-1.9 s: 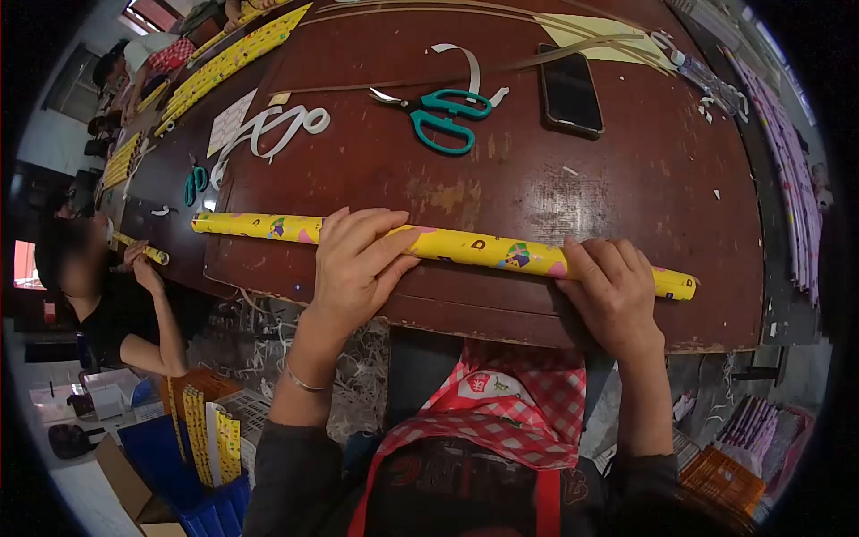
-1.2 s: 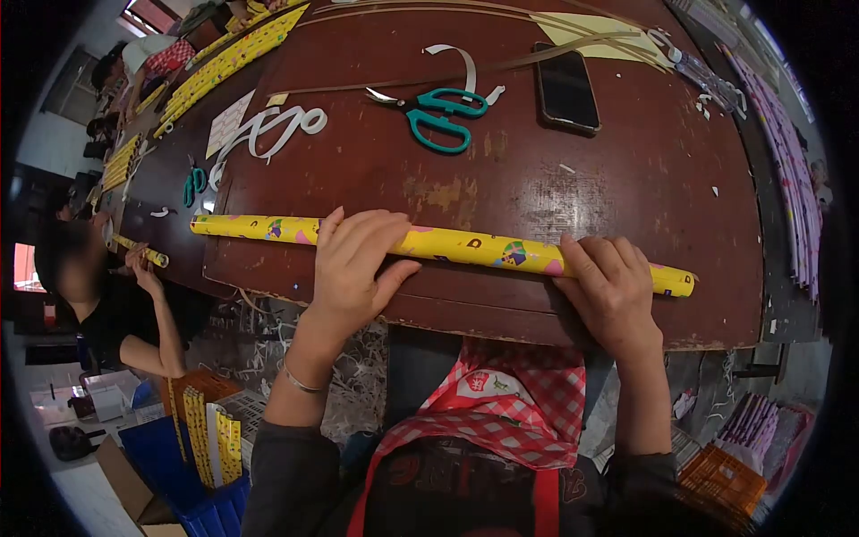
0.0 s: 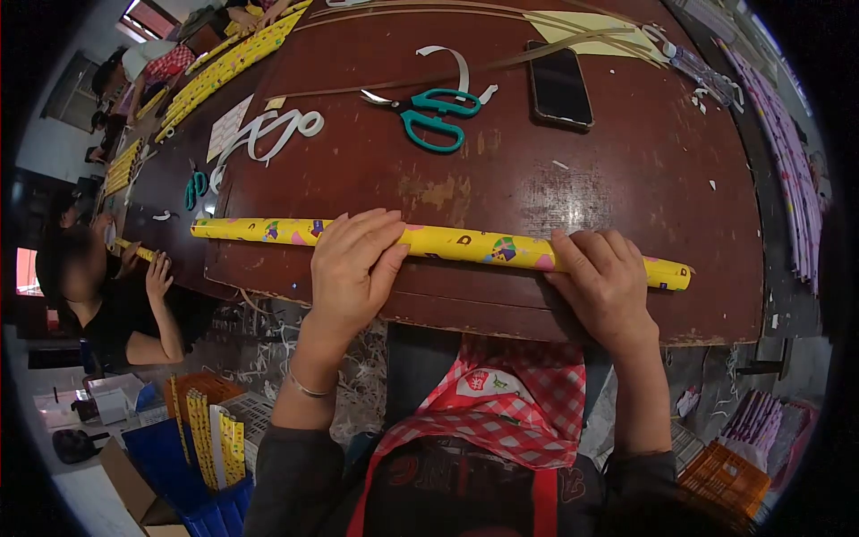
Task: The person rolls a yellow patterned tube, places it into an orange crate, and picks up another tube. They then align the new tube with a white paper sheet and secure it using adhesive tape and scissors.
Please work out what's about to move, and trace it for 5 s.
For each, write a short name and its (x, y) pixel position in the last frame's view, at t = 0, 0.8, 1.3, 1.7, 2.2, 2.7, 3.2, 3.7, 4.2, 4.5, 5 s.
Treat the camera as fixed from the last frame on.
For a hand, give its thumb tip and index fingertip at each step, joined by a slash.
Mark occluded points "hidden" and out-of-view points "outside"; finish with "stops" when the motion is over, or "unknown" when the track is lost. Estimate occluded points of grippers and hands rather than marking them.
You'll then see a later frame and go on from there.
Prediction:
yellow patterned tube: (432, 242) (432, 242) (433, 242) (432, 243) (435, 242) (481, 249) (458, 254) (438, 255) (466, 261) (468, 263) (473, 265)
left hand: (405, 245)/(400, 225) (393, 229)/(392, 220) (382, 247)/(396, 234) (379, 254)/(394, 243) (471, 273)/(487, 245) (519, 269)/(550, 247) (497, 274)/(524, 254) (524, 289)/(545, 264) (554, 297)/(581, 281) (596, 305)/(618, 283) (599, 308)/(623, 292)
right hand: (557, 275)/(558, 234) (557, 273)/(558, 236) (559, 275)/(559, 236) (555, 273)/(558, 237) (557, 272)/(558, 232) (566, 280)/(571, 240) (609, 301)/(616, 261) (633, 297)/(641, 261) (631, 300)/(647, 268) (626, 305)/(640, 272) (629, 303)/(642, 275)

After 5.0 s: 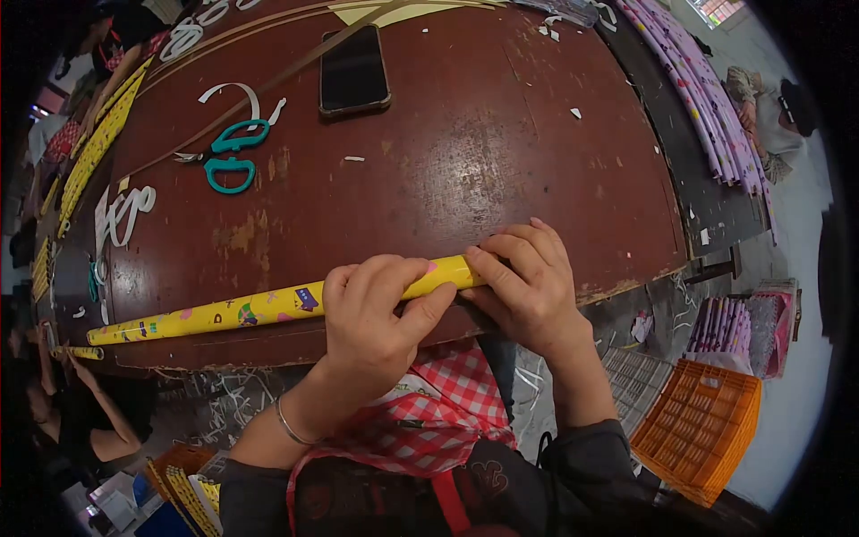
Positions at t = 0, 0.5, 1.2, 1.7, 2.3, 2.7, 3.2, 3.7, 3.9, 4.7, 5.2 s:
yellow patterned tube: (259, 310) (257, 309) (252, 308) (256, 309) (246, 307) (234, 310) (212, 315) (207, 314) (205, 314) (206, 309) (208, 307)
left hand: (422, 309)/(445, 284) (424, 307)/(445, 279) (365, 318)/(381, 291) (299, 326)/(313, 304) (248, 329)/(254, 309) (213, 334)/(209, 315) (166, 344)/(158, 321) (131, 348)/(121, 324) (122, 349)/(111, 325) (99, 346)/(91, 327) (99, 344)/(88, 326)
right hand: (470, 289)/(472, 254) (470, 289)/(471, 251) (471, 287)/(473, 251) (472, 288)/(472, 249) (471, 288)/(468, 250) (470, 287)/(467, 249) (481, 282)/(473, 248) stops

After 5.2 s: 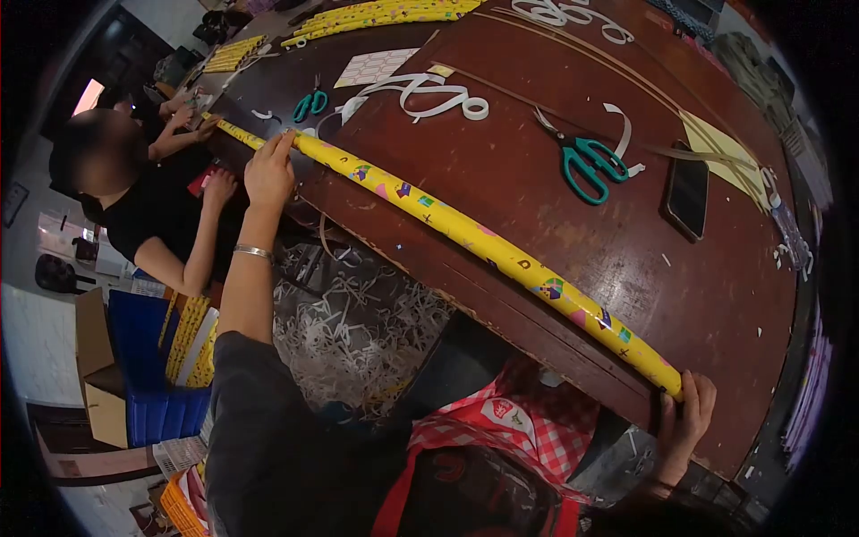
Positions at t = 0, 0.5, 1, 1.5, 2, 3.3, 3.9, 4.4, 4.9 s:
yellow patterned tube: (497, 251) (502, 253) (538, 193) (97, 315) (183, 394) (216, 459) (218, 459) (218, 461) (238, 462)
left hand: (283, 155)/(289, 132) (427, 233)/(440, 163) (371, 242)/(360, 188) (123, 349)/(127, 304) (166, 406)/(171, 385) (201, 467)/(206, 460) (203, 470)/(203, 461) (203, 480)/(201, 466) (211, 488)/(211, 473)
right hand: (668, 395)/(684, 373) (666, 398)/(686, 371) (693, 407)/(732, 385) (499, 411)/(497, 383) (367, 392)/(346, 361) (361, 418)/(352, 393) (354, 406)/(335, 386) (348, 410)/(332, 393) (337, 409)/(319, 389)

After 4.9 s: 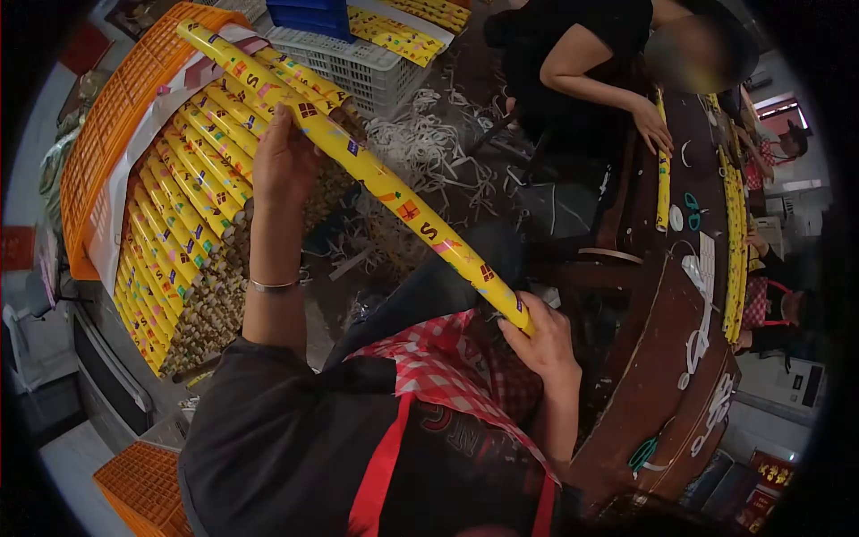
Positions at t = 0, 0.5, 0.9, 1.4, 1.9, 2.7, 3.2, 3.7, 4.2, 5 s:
yellow patterned tube: (368, 169) (374, 164) (368, 147) (304, 184) (187, 185) (48, 156) (276, 300) (276, 286) (271, 274) (172, 281)
left hand: (278, 109)/(303, 102) (266, 112)/(296, 104) (283, 113)/(306, 104) (238, 181)/(262, 169) (88, 228)/(104, 215) unknown
right hand: (502, 323)/(517, 296) (535, 307)/(548, 285) (548, 304)/(564, 283) (548, 274)/(561, 246) (616, 246)/(632, 214) (604, 305)/(613, 287) (555, 362)/(585, 327) (554, 392)/(586, 349) (557, 376)/(586, 342) (557, 352)/(576, 330)

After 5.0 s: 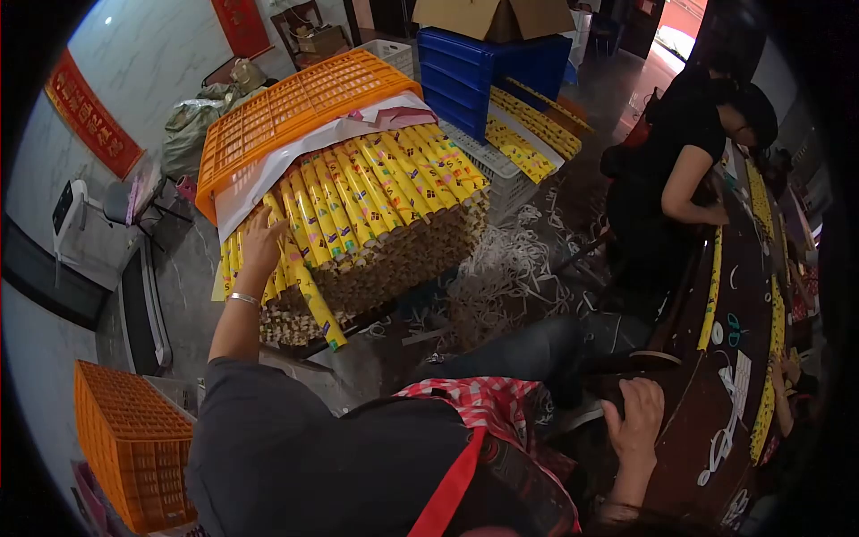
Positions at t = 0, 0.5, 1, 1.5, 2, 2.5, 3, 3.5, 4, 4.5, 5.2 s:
yellow patterned tube: (294, 259) (286, 260) (276, 259) (268, 253) (272, 248) (272, 241) (274, 234) hidden hidden hidden hidden
left hand: (273, 236)/(284, 223) (275, 206)/(264, 199) (279, 198)/(269, 201) (280, 168)/(271, 169) (287, 150)/(279, 143) (296, 154)/(290, 152) (304, 158)/(303, 159) (321, 153)/(304, 152) (533, 363)/(546, 330) (546, 370)/(554, 360) (516, 428)/(527, 421)
right hand: (603, 404)/(621, 385) (623, 411)/(634, 396) (656, 430)/(665, 418) (673, 457)/(688, 451) (671, 459)/(687, 455) (672, 458)/(683, 456) (671, 455)/(684, 448) (639, 438)/(660, 423) (609, 430)/(613, 426) (587, 434)/(596, 426) (600, 421)/(609, 413)

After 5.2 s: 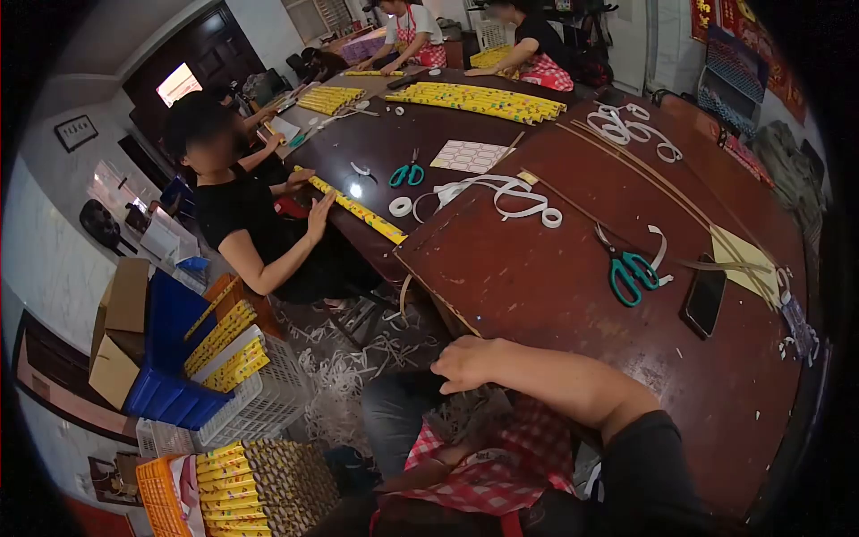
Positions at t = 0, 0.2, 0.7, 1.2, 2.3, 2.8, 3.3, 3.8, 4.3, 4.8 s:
yellow patterned tube: (352, 205) (352, 205) (352, 205) (352, 205) (352, 205) (352, 205) (352, 205) (352, 205) (227, 399) (215, 468)
left hand: (486, 428)/(482, 413) (461, 419)/(460, 411) (467, 435)/(460, 429) (475, 439)/(475, 422) (482, 433)/(484, 422) (476, 427)/(473, 423) (464, 410)/(467, 412) (387, 381)/(360, 385) (231, 378)/(231, 385) (201, 461)/(200, 461)
right hand: (447, 392)/(446, 373) (452, 390)/(450, 370) (451, 384)/(452, 365) (377, 304)/(382, 242) (429, 304)/(427, 259) (435, 289)/(432, 251) (442, 280)/(438, 242) stops

